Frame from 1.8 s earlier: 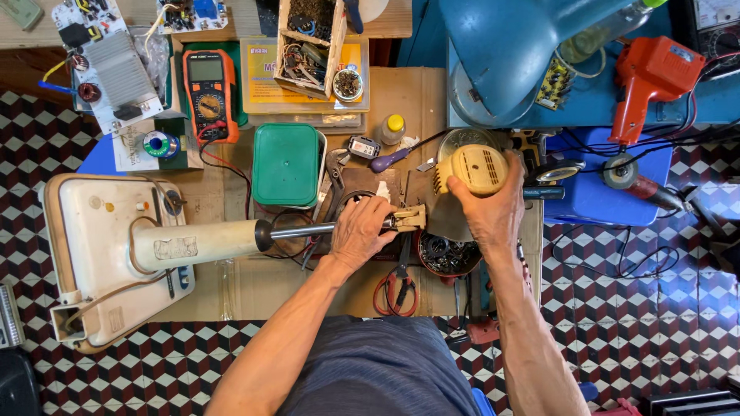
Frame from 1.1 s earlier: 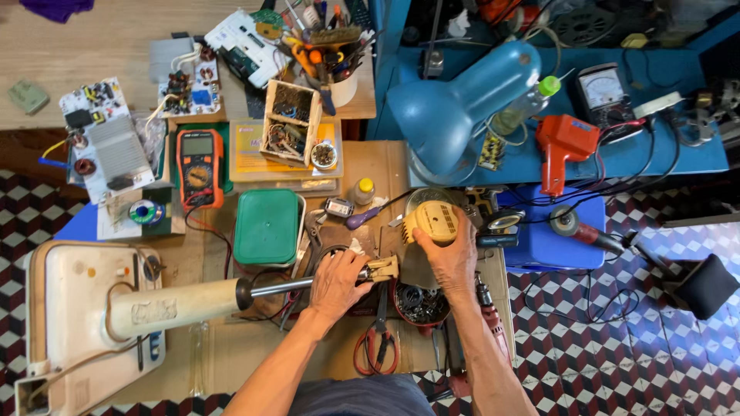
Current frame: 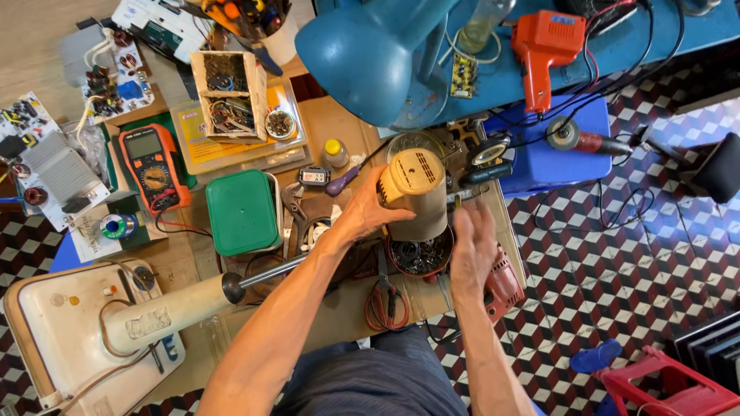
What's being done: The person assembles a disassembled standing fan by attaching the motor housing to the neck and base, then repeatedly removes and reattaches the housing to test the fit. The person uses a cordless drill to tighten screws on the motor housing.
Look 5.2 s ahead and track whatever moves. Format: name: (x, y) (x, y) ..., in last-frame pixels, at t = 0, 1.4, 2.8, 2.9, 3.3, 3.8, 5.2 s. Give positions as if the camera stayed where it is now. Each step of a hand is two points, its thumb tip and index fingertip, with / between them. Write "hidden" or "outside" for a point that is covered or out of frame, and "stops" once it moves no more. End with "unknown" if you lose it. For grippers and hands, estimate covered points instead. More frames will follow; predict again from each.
cream fan motor housing: (414, 192) (419, 182) (411, 172) (412, 175) (412, 175) (419, 179) (423, 179)
fan stand with cream base and metal neck: (173, 312) (173, 312) (173, 312) (173, 312) (195, 315) (204, 321) (207, 319)
red bowl of screws: (419, 247) (419, 247) (426, 229) (426, 229) (438, 236) stops
left hand: (412, 218)/(391, 164) (414, 212)/(393, 161) (394, 191)/(365, 143) (362, 174)/(341, 145) (363, 250)/(350, 226) (387, 235)/(379, 215) (387, 241)/(374, 210)
right hand: (458, 221)/(481, 204) (409, 278)/(404, 277) (434, 237)/(422, 234) (436, 238)/(424, 237) (451, 250)/(480, 225) (393, 183)/(432, 119) (414, 189)/(454, 132)

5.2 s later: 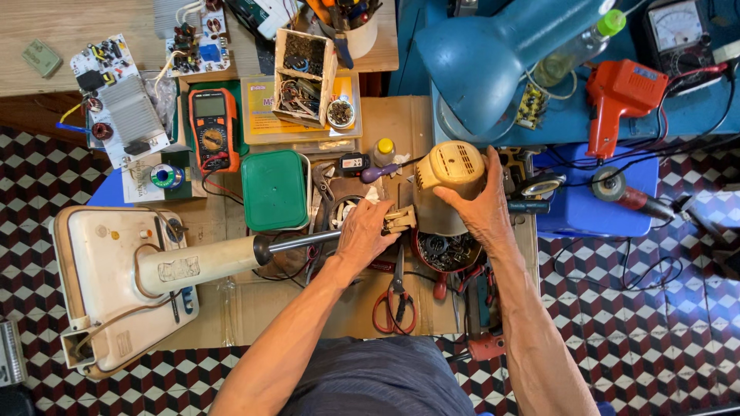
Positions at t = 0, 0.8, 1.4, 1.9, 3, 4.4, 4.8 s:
fan stand with cream base and metal neck: (205, 262) (202, 260) (204, 247) (205, 253) (202, 259) stops
left hand: (395, 237)/(391, 204) (394, 240)/(393, 213) (394, 235)/(396, 205) (392, 235)/(393, 206) (393, 241)/(391, 214) (377, 240)/(368, 204) (277, 251)/(268, 245)
right hand: (437, 192)/(492, 148) (442, 208)/(464, 166) (447, 204)/(468, 166) (442, 206)/(465, 168) (458, 270)/(461, 262) (453, 207)/(501, 169) (400, 229)/(382, 208)

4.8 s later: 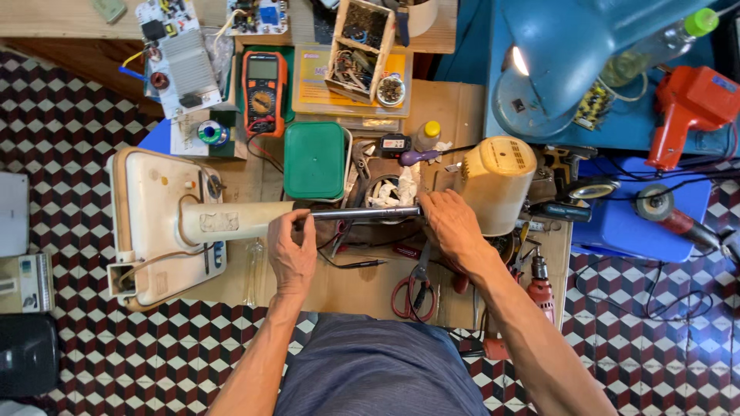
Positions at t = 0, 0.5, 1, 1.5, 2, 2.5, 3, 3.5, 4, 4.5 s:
left hand: (313, 222)/(305, 215) (325, 223)/(331, 221) (361, 225)/(358, 221) (415, 226)/(413, 203) (386, 231)/(378, 198) (422, 224)/(426, 197) (387, 230)/(378, 206) (385, 222)/(380, 206) (393, 211)/(384, 211) (397, 214)/(384, 213)
right hand: (435, 217)/(421, 194) (423, 222)/(424, 201) (426, 221)/(426, 201) (481, 209)/(493, 188) (540, 180)/(514, 176) (522, 188)/(500, 186) (530, 189)/(510, 184) (530, 186)/(514, 181) (529, 187)/(514, 184) (531, 191)/(516, 187)

